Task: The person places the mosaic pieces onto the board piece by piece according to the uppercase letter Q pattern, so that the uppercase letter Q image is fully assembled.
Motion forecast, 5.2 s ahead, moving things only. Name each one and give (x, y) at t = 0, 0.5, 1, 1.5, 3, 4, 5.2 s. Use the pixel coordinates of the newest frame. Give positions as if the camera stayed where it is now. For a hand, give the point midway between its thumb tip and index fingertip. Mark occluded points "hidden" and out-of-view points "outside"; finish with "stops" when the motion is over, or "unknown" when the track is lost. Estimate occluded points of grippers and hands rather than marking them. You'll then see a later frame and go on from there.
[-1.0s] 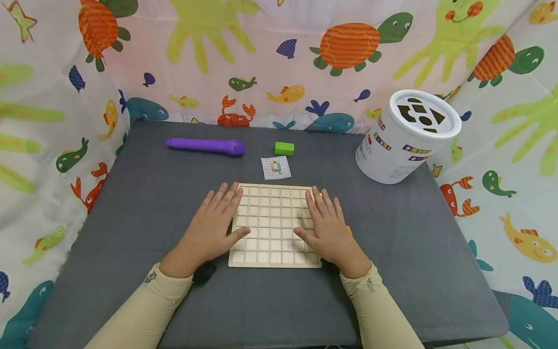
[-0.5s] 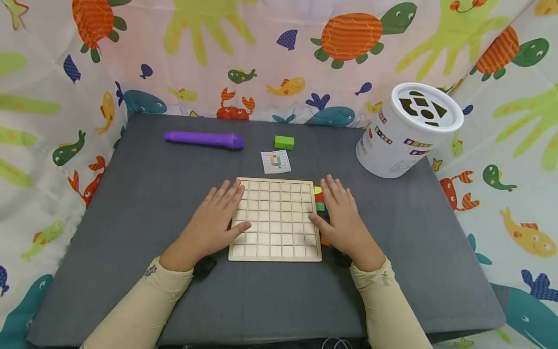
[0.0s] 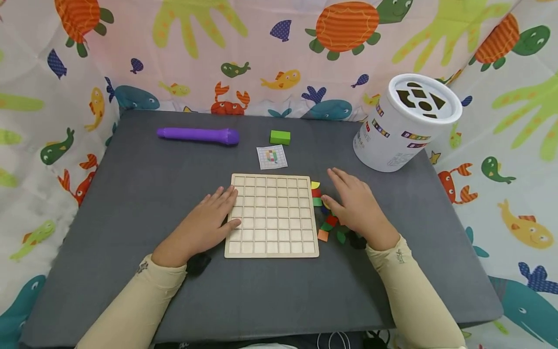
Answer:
yellow quarter-circle tile: (315, 185) (317, 184) (321, 180) (312, 179) (261, 191) stops
right hand: (324, 185) (313, 186) (321, 182) (312, 181) (307, 186) (318, 193) (317, 193)

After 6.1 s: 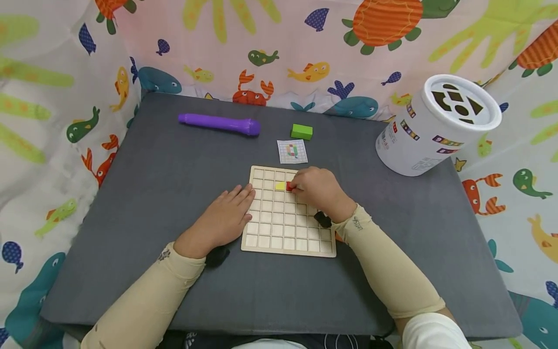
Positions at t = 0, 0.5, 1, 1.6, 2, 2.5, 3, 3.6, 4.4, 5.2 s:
yellow quarter-circle tile: hidden hidden (348, 204) (346, 205) (346, 202) (335, 197) (307, 193) (306, 190) (300, 186) (302, 187)
right hand: (293, 190) (312, 188) (356, 200) (346, 205) (344, 204) (333, 198) (307, 188) (303, 194) (305, 191) (343, 207)

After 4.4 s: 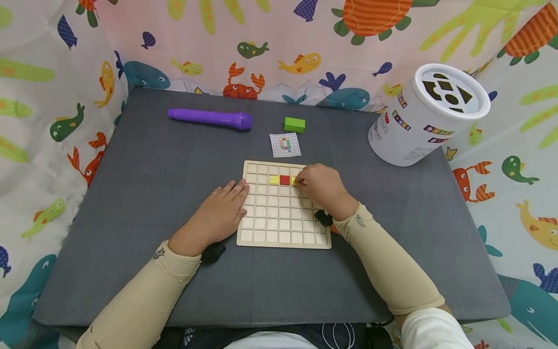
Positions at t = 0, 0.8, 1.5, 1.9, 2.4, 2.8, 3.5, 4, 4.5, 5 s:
orange square tile: (334, 229) (334, 229) (334, 229) (334, 229) (334, 229) (336, 226) (335, 231) (290, 198) (272, 189) (274, 189)
right hand: (299, 185) (336, 200) (346, 202) (344, 201) (340, 212) (339, 231) (336, 231) (294, 202) (275, 193) (309, 185)

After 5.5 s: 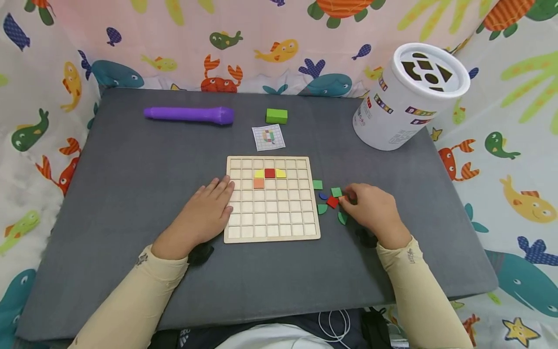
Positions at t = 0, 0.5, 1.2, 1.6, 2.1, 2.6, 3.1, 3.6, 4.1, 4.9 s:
orange square tile: (344, 202) (345, 205) (262, 196) stops
green square tile: (337, 192) (337, 192) (337, 192) (337, 192) (336, 192) (335, 191) (335, 189) (305, 179) (280, 183) (281, 184)
right hand: (343, 198) (346, 206) (267, 200) (260, 199) (316, 178) (335, 195) (336, 190) (306, 183) (282, 183) (330, 179)

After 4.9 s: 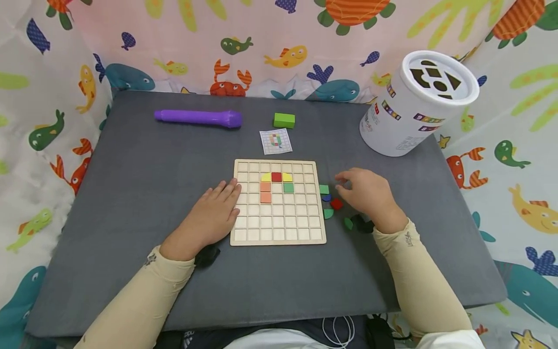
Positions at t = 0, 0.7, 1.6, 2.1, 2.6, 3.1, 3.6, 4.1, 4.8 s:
green square tile: (324, 189) (325, 189) (287, 197) stops
green quarter-circle tile: (328, 213) (328, 213) (328, 213) (328, 213) (328, 213) (329, 218) (281, 214) (263, 209) (265, 209)
right hand: (337, 184) (326, 189) (292, 201) (319, 188) (333, 215) (330, 219) (287, 216) (266, 215) (346, 212)

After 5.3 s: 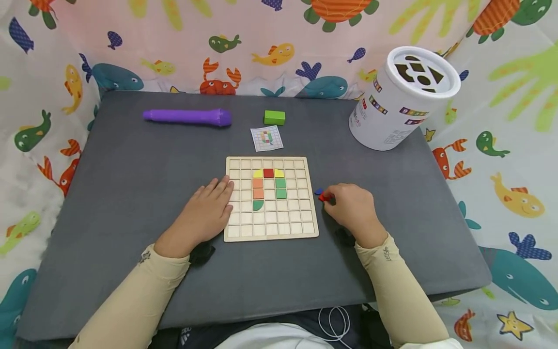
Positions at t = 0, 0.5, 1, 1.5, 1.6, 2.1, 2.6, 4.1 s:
red square tile: (324, 197) (269, 205) stops
green quarter-circle tile: (339, 216) (339, 216) (339, 216) (339, 216) (339, 216) (339, 216) (339, 216) (285, 205)
right hand: (326, 201) (275, 209) (279, 210) (278, 213) (277, 214) (276, 217) (337, 209) (287, 206)

